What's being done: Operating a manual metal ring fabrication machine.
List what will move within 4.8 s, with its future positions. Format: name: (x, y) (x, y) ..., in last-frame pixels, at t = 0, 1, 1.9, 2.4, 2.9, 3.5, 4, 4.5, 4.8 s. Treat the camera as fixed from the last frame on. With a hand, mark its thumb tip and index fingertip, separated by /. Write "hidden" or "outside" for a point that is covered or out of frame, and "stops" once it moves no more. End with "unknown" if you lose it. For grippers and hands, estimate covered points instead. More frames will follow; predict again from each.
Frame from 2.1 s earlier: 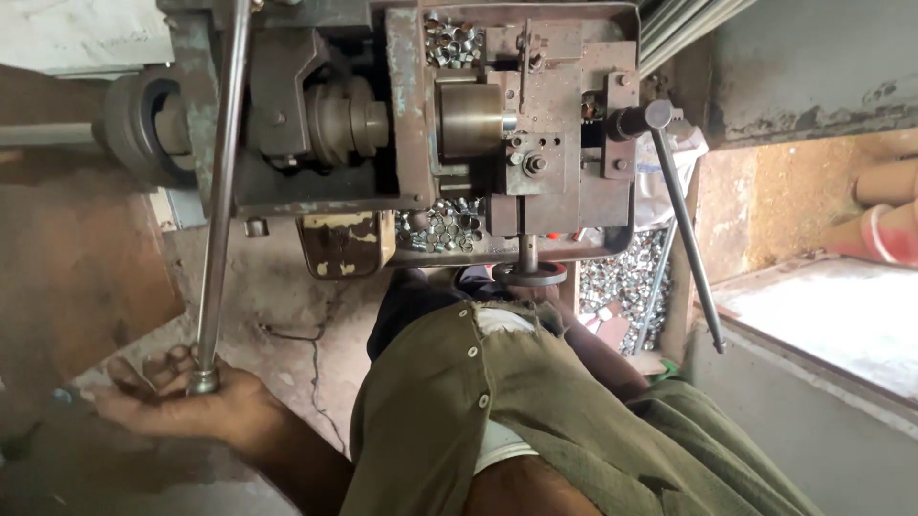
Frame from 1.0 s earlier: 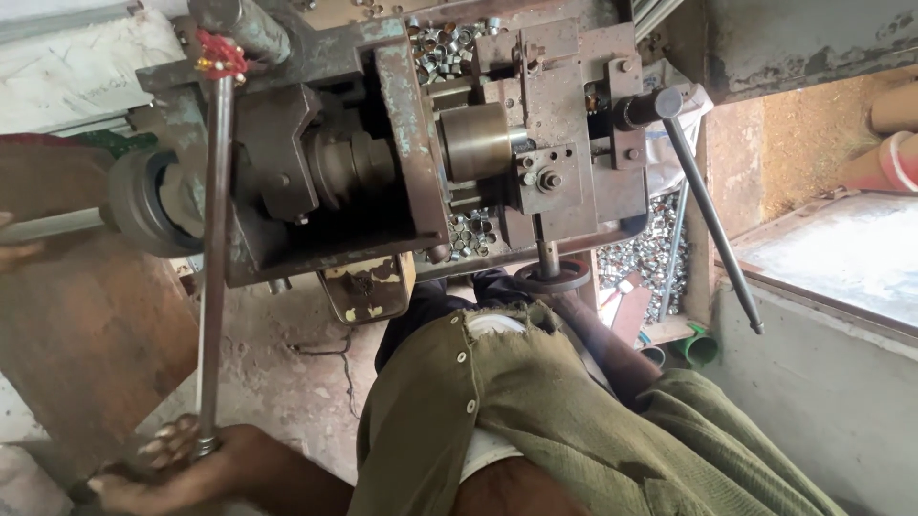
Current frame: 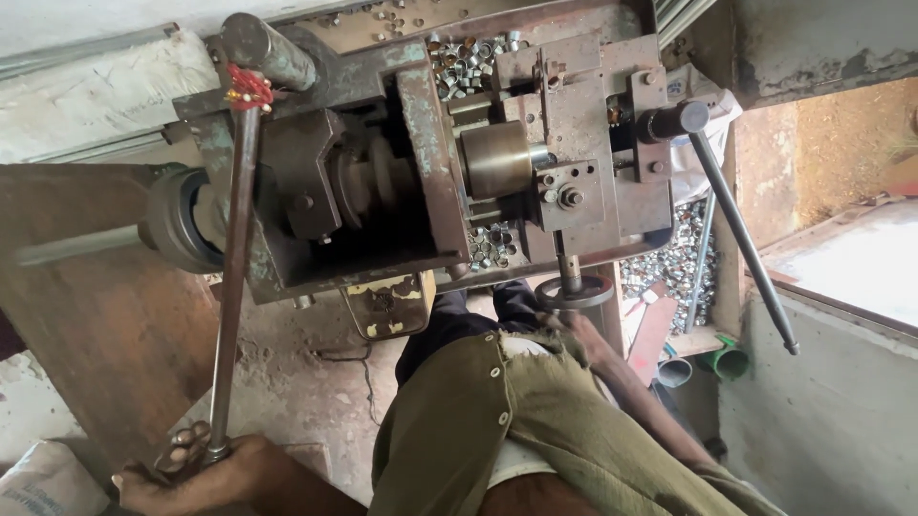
long steel lever with red thread: (234, 269) (236, 271) (237, 273) (251, 282) (232, 278) (256, 275) (240, 281) stops
left hand: (166, 455)/(122, 463) (159, 477)/(130, 465) (176, 465)/(131, 467) (201, 457)/(154, 471) (167, 471)/(135, 468) (224, 434)/(173, 475) (168, 469)/(134, 477) (172, 464)/(138, 471) (186, 446)/(134, 470)
right hand: (564, 312)/(547, 308) (579, 307)/(564, 311) (633, 288)/(599, 316) (629, 287)/(622, 304) (590, 308)/(582, 306) (569, 301)/(566, 290) (558, 320)/(555, 306) (575, 309)/(566, 309) (636, 287)/(611, 304)

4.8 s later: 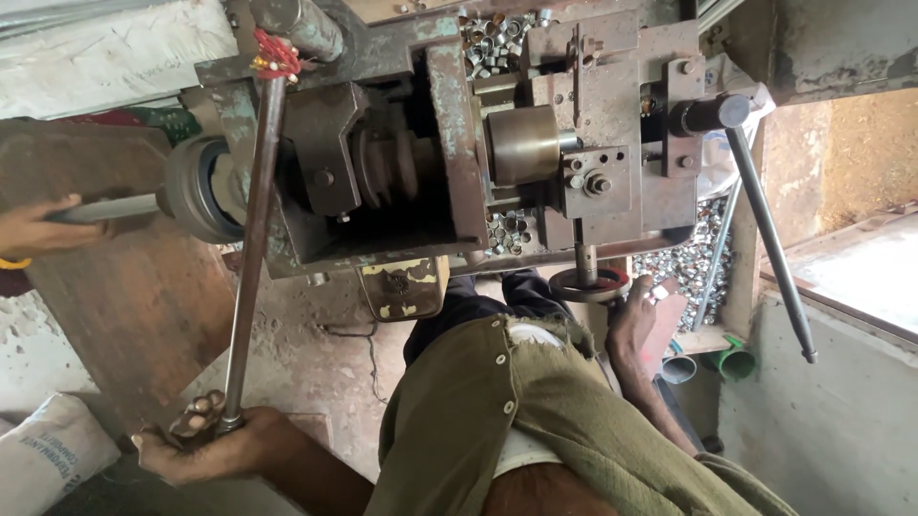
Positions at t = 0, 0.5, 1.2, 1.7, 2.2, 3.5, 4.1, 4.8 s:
left hand: (196, 410)/(144, 430) (168, 449)/(148, 423) (202, 407)/(154, 434) (166, 451)/(133, 445) (191, 421)/(146, 433) (193, 409)/(143, 430) (172, 444)/(164, 429) (196, 411)/(144, 438)
right hand: (652, 277)/(624, 293) (628, 280)/(602, 303) (592, 288)/(578, 280) (555, 298)/(559, 282) (576, 300)/(570, 295) (582, 284)/(580, 284) (554, 283)/(556, 278) (597, 291)/(581, 302)

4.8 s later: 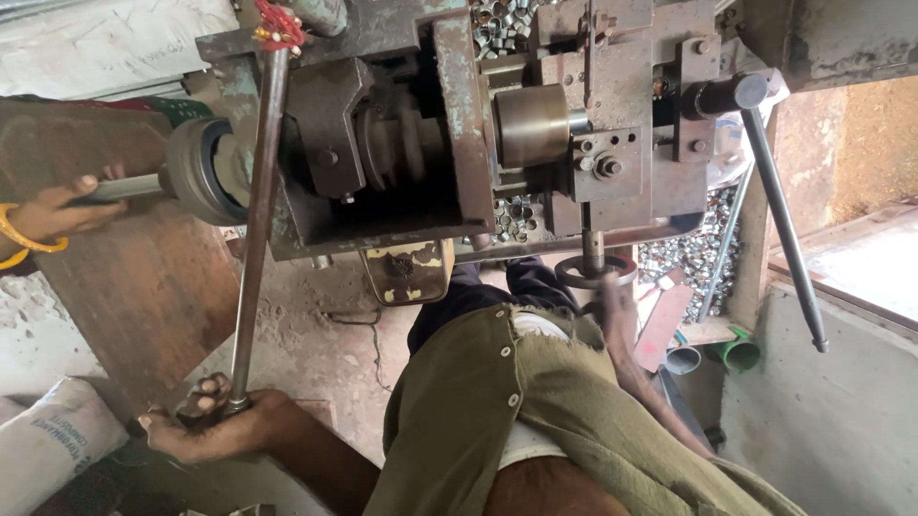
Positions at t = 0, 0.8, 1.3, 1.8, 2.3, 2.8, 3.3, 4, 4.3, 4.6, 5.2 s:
long steel lever with red thread: (257, 222) (256, 220) (255, 221) (267, 223) (258, 222) (258, 222) (258, 221) (258, 222) (258, 220) (265, 220) (235, 218)
round metal handwheel: (595, 269) (595, 269) (593, 269) (592, 269) (597, 271) (596, 273) (596, 270) (598, 269) (593, 269) (587, 267) (566, 265)
left hand: (203, 392)/(151, 417) (188, 417)/(151, 412) (199, 397)/(152, 414) (208, 412)/(172, 431) (168, 441)/(136, 429) (196, 402)/(152, 415) (179, 428)/(149, 413) (211, 394)/(157, 422) (218, 385)/(164, 421) (233, 388)/(182, 421) (188, 408)/(187, 388)
right hand: (606, 279)/(590, 291) (658, 262)/(637, 283) (572, 274)/(574, 272) (582, 269)/(570, 263) (592, 279)/(594, 269) (644, 269)/(608, 281) (658, 265)/(634, 289) (610, 272)/(604, 276) (586, 288)/(576, 286) (579, 274)/(571, 265) (569, 274)/(567, 260)

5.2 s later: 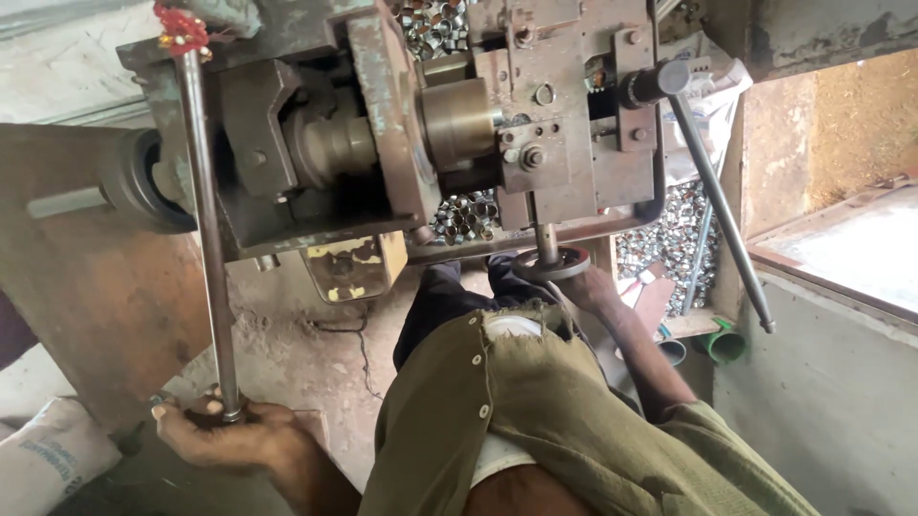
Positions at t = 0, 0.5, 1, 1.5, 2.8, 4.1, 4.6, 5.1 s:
long steel lever with red thread: (211, 229) (196, 207) (226, 177) (310, 129) (191, 164) (175, 167) (176, 157) (116, 207)
small cut metal ring: (544, 95) (544, 95) (589, 149) (629, 197) (181, 390) hidden hidden hidden
left hand: (167, 417)/(167, 398) (209, 373)/(227, 370) (253, 337)/(255, 325) (313, 289)/(314, 275) (268, 322)/(255, 312) (329, 335)/(230, 262) (323, 338)/(229, 249) (277, 368)/(176, 304)
right hand: (554, 272)/(553, 259) (555, 122)/(569, 114) (542, 72)/(495, 68) (647, 192)/(658, 165) (299, 305)/(270, 239) (541, 175)/(531, 183) (599, 169)/(592, 173) (647, 146)/(641, 144)

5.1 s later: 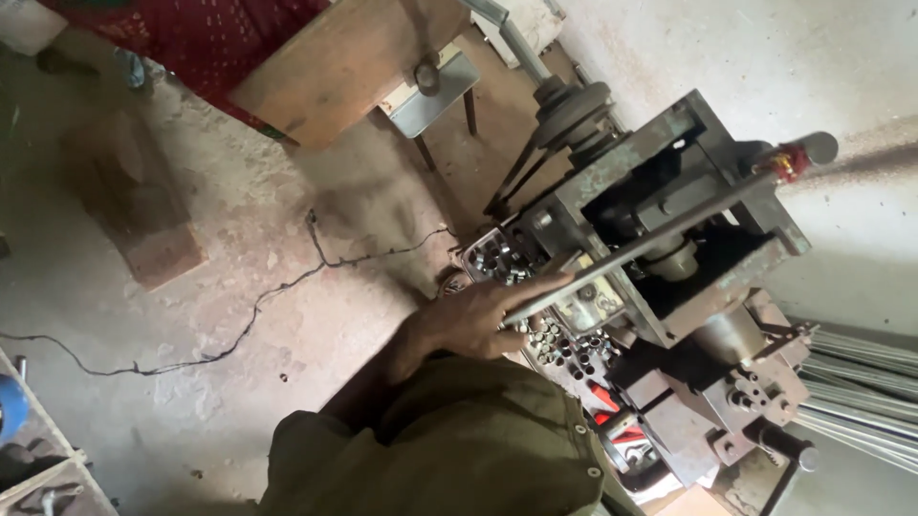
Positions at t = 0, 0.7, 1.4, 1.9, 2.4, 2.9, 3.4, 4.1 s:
long steel lever with red thread: (648, 241) (518, 158) hidden hidden hidden (445, 203) stops
left hand: (524, 351)/(575, 277) (437, 294)/(461, 255) outside/(256, 456) unknown
right hand: (644, 499)/(637, 490) (596, 427)/(604, 416) (405, 283)/(435, 279) (365, 332)/(389, 326) (373, 316)/(390, 320) (536, 313)/(553, 318) (677, 384)/(689, 414) (658, 452)/(696, 466)

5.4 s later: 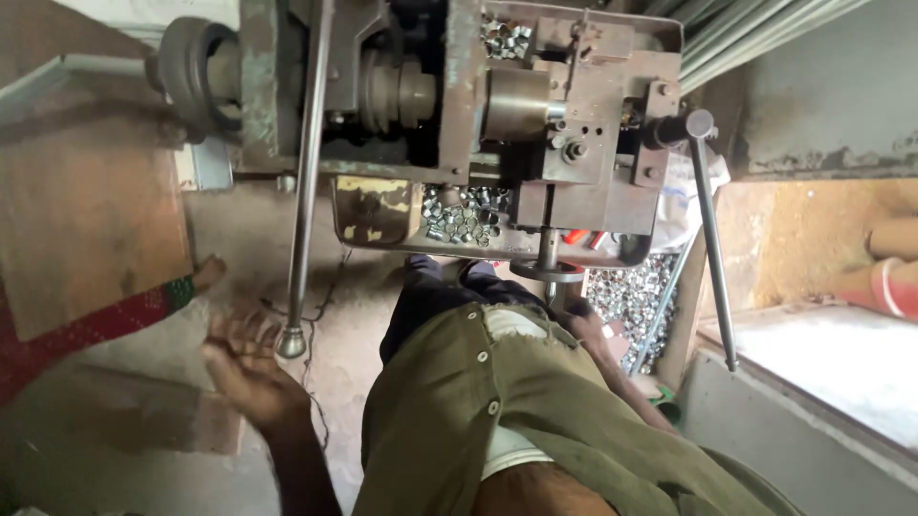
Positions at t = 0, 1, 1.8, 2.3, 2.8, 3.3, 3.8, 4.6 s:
long steel lever with red thread: (308, 165) (303, 162) (293, 163) (289, 161) (292, 157) (285, 155) (283, 156) (304, 163)
round metal handwheel: (546, 271) (560, 330) (557, 353) (558, 349) (559, 349) (554, 353) stops
left hand: (228, 340)/(235, 306) (165, 280)/(135, 268) (187, 239)/(136, 241) (186, 234)/(139, 235) (189, 235)/(136, 231) (182, 243)/(145, 238) (165, 254)/(133, 245) (211, 256)/(162, 250)
right hand: (564, 308)/(574, 292) (526, 331)/(523, 321) (568, 375)/(558, 371) (556, 357)/(535, 365) (611, 372)/(562, 378) (614, 376)/(570, 395) (581, 361)/(550, 378) (545, 360)/(541, 355)

